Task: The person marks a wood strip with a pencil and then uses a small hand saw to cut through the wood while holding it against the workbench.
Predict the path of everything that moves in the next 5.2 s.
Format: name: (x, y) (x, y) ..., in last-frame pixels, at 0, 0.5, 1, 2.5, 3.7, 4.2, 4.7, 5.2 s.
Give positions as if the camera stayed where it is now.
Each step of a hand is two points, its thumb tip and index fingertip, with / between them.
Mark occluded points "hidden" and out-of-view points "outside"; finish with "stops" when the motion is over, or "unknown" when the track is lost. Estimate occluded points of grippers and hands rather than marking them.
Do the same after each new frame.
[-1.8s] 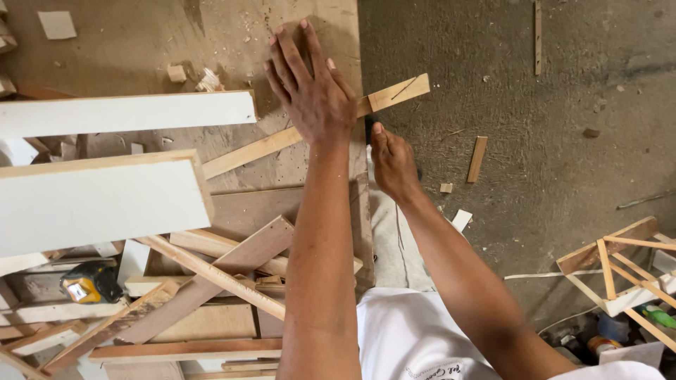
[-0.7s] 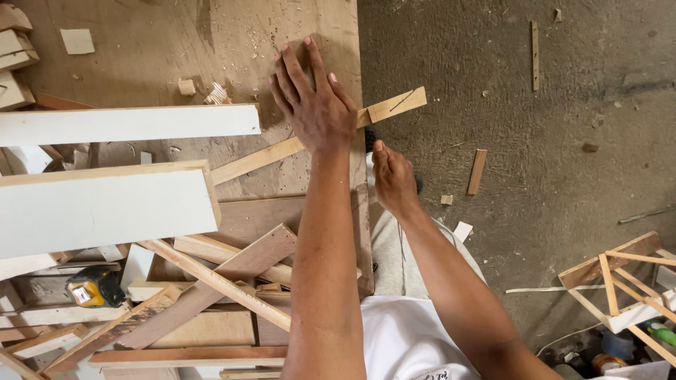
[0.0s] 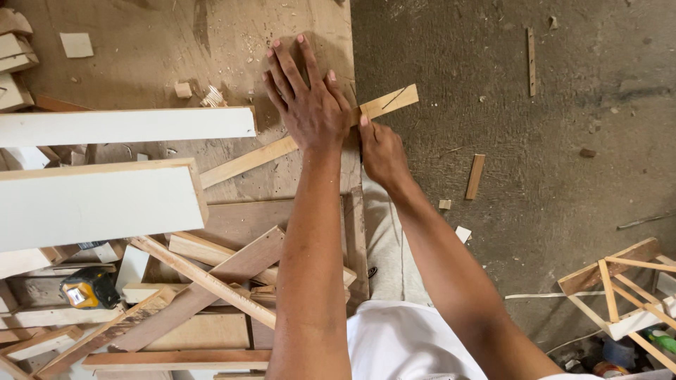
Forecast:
long pale wood strip: (285, 146) (286, 149) (283, 144) (299, 167) outside outside outside outside
red hacksaw blade: (373, 156) (375, 169) (375, 164) (506, 130) outside outside outside outside
left hand: (326, 71)/(299, 37) (324, 67)/(297, 34) (324, 64)/(295, 29) (376, 158)/(359, 123) outside outside outside outside
right hand: (367, 118)/(367, 149) (371, 127)/(363, 156) (366, 131)/(365, 159) (476, 101)/(465, 94) outside outside outside outside

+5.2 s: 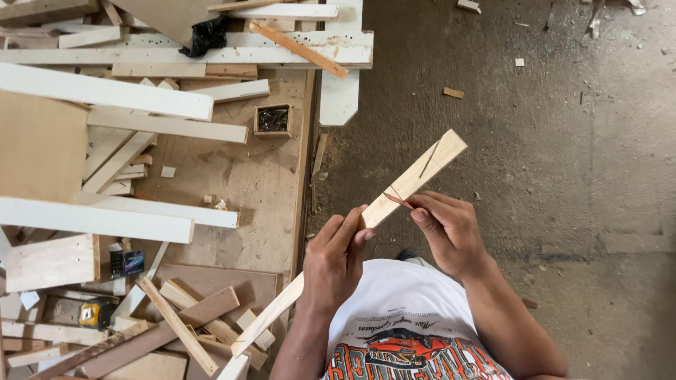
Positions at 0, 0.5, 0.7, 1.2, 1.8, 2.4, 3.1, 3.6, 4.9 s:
long pale wood strip: (349, 234) (305, 210) (309, 218) (305, 212) (298, 222) (273, 200) (300, 219) (303, 237) (284, 233)
red hacksaw blade: (428, 216) (446, 205) (435, 202) (402, 204) (368, 208) (417, 190) (372, 208) (385, 208) (362, 208)
left hand: (371, 228)/(366, 205) (306, 201)/(316, 183) (313, 201)/(328, 188) (319, 214)/(316, 185) (324, 228)/(301, 180) (273, 211)/(268, 178) (321, 220)/(310, 181) (331, 222)/(329, 196) (305, 230)/(295, 193)
right hand: (413, 210)/(404, 200) (430, 200)/(417, 185) (420, 198)/(406, 183) (391, 205)/(373, 184) (347, 210)/(338, 190) (400, 186)/(396, 170) (354, 206)/(353, 192) (369, 201)/(361, 189) (345, 209)/(333, 194)

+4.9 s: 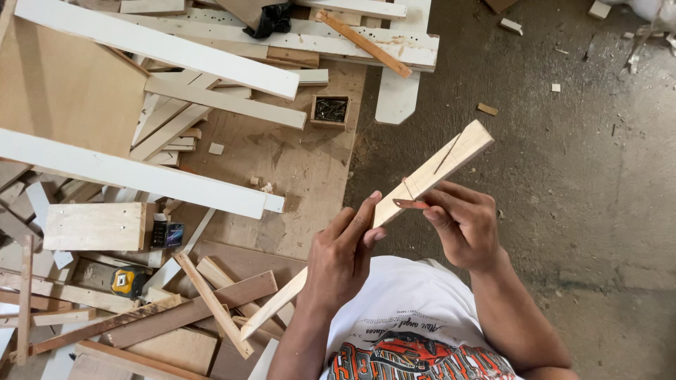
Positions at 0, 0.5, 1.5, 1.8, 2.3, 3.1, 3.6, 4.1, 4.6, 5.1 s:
long pale wood strip: (359, 228) (359, 223) (366, 304) (349, 314) (346, 243) (317, 213) (328, 207) (325, 204) stops
red hacksaw blade: (441, 211) (480, 224) (547, 290) (528, 289) (477, 261) (410, 229) (393, 226) (387, 221) (384, 223) (387, 235)
left hand: (381, 227)/(374, 191) (382, 228)/(373, 189) (424, 308)/(432, 275) (410, 313)/(415, 285) (378, 252)/(385, 236) (355, 207)/(354, 201) (363, 193)/(359, 180) (360, 180)/(343, 163) stops
right hand: (426, 210)/(410, 196) (471, 219)/(462, 200) (534, 270)/(503, 263) (518, 269)/(489, 268) (465, 236)/(457, 230) (396, 211)/(405, 209) (393, 210)/(389, 220) (385, 206)/(384, 213) (383, 209)/(383, 213) (385, 218)/(384, 225)

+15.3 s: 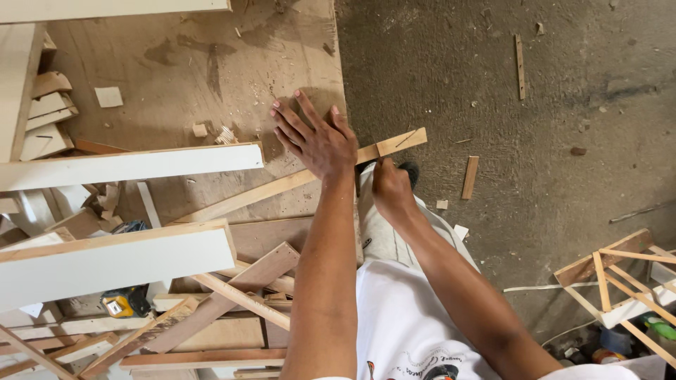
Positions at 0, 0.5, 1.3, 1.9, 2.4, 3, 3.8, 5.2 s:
long pale wood strip: (299, 179) (302, 176) (290, 172) (290, 174) (301, 178) (285, 175) (274, 172) (268, 171)
red hacksaw blade: (386, 193) (389, 202) (386, 217) (388, 231) (433, 167) (402, 198) (374, 186) (389, 198)
right hand: (382, 169)/(383, 177) (379, 174)/(383, 181) (378, 198)/(382, 196) (376, 214)/(371, 221) (412, 138)/(418, 129) (394, 162)/(380, 176) (363, 168)/(366, 173) (369, 152)/(373, 166)

